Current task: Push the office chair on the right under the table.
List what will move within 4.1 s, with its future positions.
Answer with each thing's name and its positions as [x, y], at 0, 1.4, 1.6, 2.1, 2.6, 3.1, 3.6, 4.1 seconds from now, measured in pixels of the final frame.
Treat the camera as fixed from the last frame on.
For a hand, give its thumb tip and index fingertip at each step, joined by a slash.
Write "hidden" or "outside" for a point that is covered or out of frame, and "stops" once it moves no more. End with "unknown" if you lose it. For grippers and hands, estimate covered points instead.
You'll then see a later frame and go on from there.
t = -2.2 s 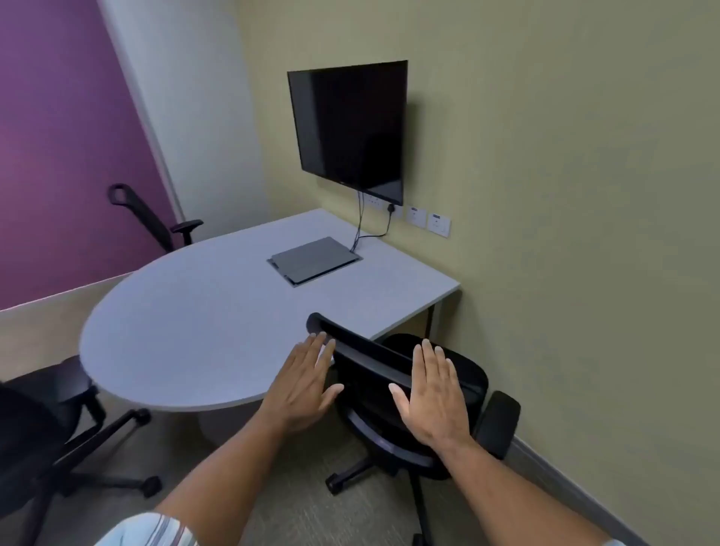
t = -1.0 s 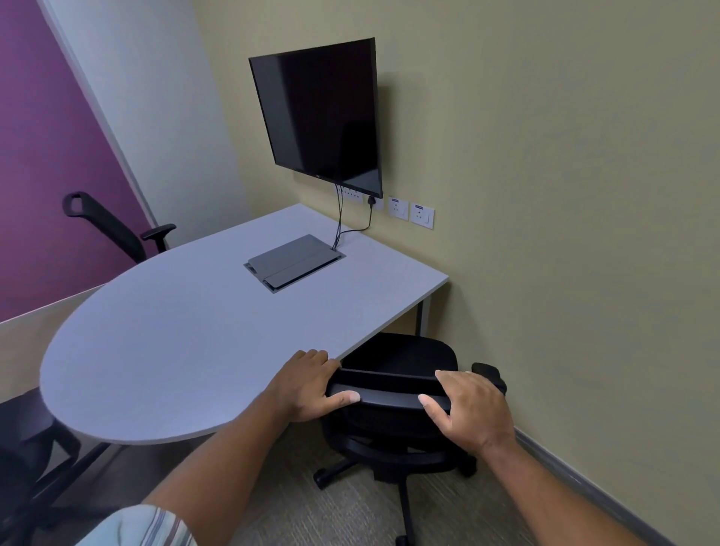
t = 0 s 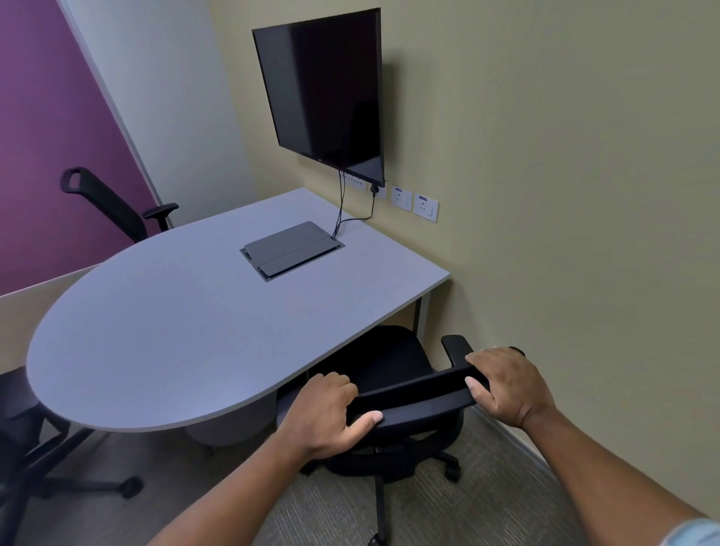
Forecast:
black office chair: [385, 426] [390, 385] [389, 376] [378, 352] [377, 353] [375, 362] [361, 398] [361, 398]
left hand: [378, 407]/[342, 413] [382, 352]/[359, 365] [381, 345]/[358, 357] [365, 326]/[343, 344] [365, 326]/[345, 342] [356, 329]/[333, 341] [304, 345]/[266, 316] [145, 388]/[98, 356]
right hand: [469, 374]/[476, 371] [450, 308]/[441, 305] [444, 301]/[435, 298] [427, 286]/[421, 286] [427, 286]/[421, 285] [408, 295]/[411, 280] [359, 304]/[363, 279] [222, 333]/[235, 295]

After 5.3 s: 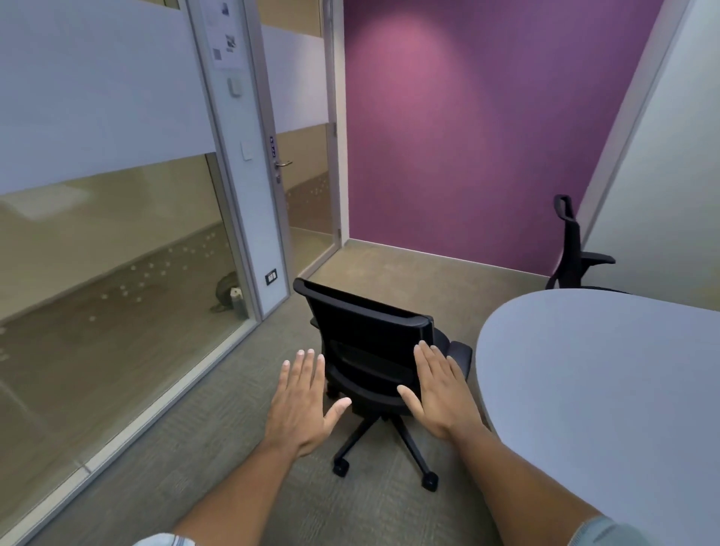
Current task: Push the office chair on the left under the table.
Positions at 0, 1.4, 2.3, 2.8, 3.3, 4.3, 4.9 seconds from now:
black office chair: [377, 355] [393, 371] [425, 391] [419, 383] [416, 384] [428, 377] [419, 378]
left hand: [347, 396]/[319, 359] [331, 288]/[321, 294] [366, 289]/[359, 293] [362, 279]/[363, 283] [360, 269]/[368, 272] [369, 246]/[378, 252] [376, 243]/[386, 248]
right hand: [403, 382]/[418, 346] [372, 305]/[389, 323] [400, 309]/[416, 334] [387, 309]/[398, 328] [371, 297]/[379, 316] [348, 265]/[367, 282] [348, 258]/[370, 270]

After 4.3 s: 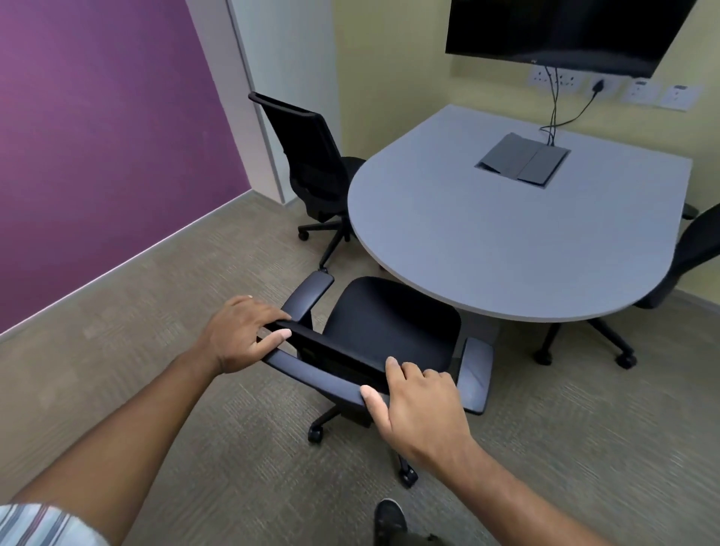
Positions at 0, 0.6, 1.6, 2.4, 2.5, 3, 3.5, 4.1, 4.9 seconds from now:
black office chair: [369, 355] [361, 364] [368, 364] [379, 358] [379, 356] [378, 348] [374, 335] [369, 333] [364, 322]
left hand: [284, 326]/[286, 318] [270, 311]/[274, 302] [270, 309]/[277, 299] [310, 326]/[305, 316] [314, 321]/[309, 312] [309, 290]/[310, 285] [298, 259]/[305, 255] [282, 255]/[283, 258] [249, 214]/[260, 188]
right hand: [366, 386]/[392, 364] [333, 378]/[358, 350] [334, 350]/[348, 365] [398, 342]/[407, 363] [402, 341]/[411, 362] [385, 318]/[393, 338] [361, 291]/[367, 313] [320, 279]/[339, 304] [294, 230]/[346, 214]

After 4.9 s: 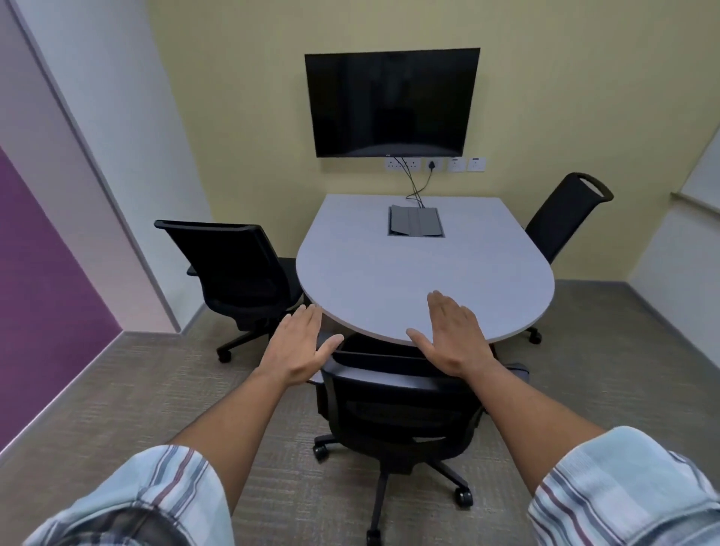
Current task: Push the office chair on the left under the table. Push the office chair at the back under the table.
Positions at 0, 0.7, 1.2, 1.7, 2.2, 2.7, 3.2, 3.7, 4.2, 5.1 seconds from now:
black office chair: [248, 281] [248, 281] [248, 281] [248, 281] [248, 281] [244, 282] [246, 283] [245, 278] [250, 271] [266, 256]
left hand: [338, 333]/[316, 305] [240, 294]/[219, 280] [205, 261]/[184, 254] [156, 231]/[147, 228] [156, 219]/[155, 217] [178, 217]/[182, 221] [181, 217]/[183, 227] [178, 213]/[181, 220] [184, 206]/[193, 210] [208, 193]/[216, 195]
right hand: [413, 326]/[434, 294] [292, 279]/[309, 260] [247, 254]/[261, 240] [207, 221]/[229, 210] [194, 218]/[216, 208] [199, 222]/[225, 221] [198, 221]/[223, 222] [195, 210]/[216, 221] [198, 207]/[214, 221] [207, 196]/[218, 210]

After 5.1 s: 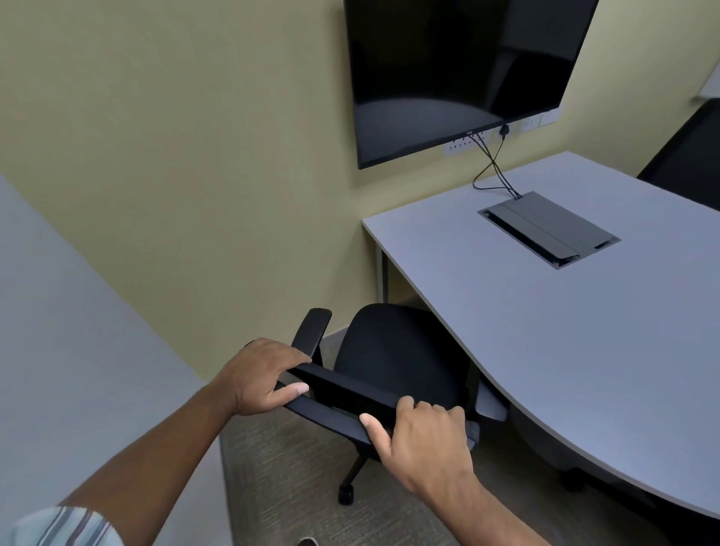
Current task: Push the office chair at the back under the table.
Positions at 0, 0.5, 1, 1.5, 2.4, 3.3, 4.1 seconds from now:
black office chair: [377, 388] [379, 360] [382, 348] [382, 334] [393, 329] [402, 320] [399, 319]
left hand: [304, 379]/[308, 364] [301, 317]/[310, 304] [307, 283]/[320, 273] [321, 264]/[333, 256] [334, 243]/[346, 238] [353, 224]/[363, 229] [343, 224]/[368, 226]
right hand: [366, 417]/[411, 436] [333, 348]/[370, 380] [328, 311]/[355, 343] [341, 291]/[362, 321] [360, 271]/[375, 296] [383, 255]/[389, 282] [370, 249]/[396, 274]

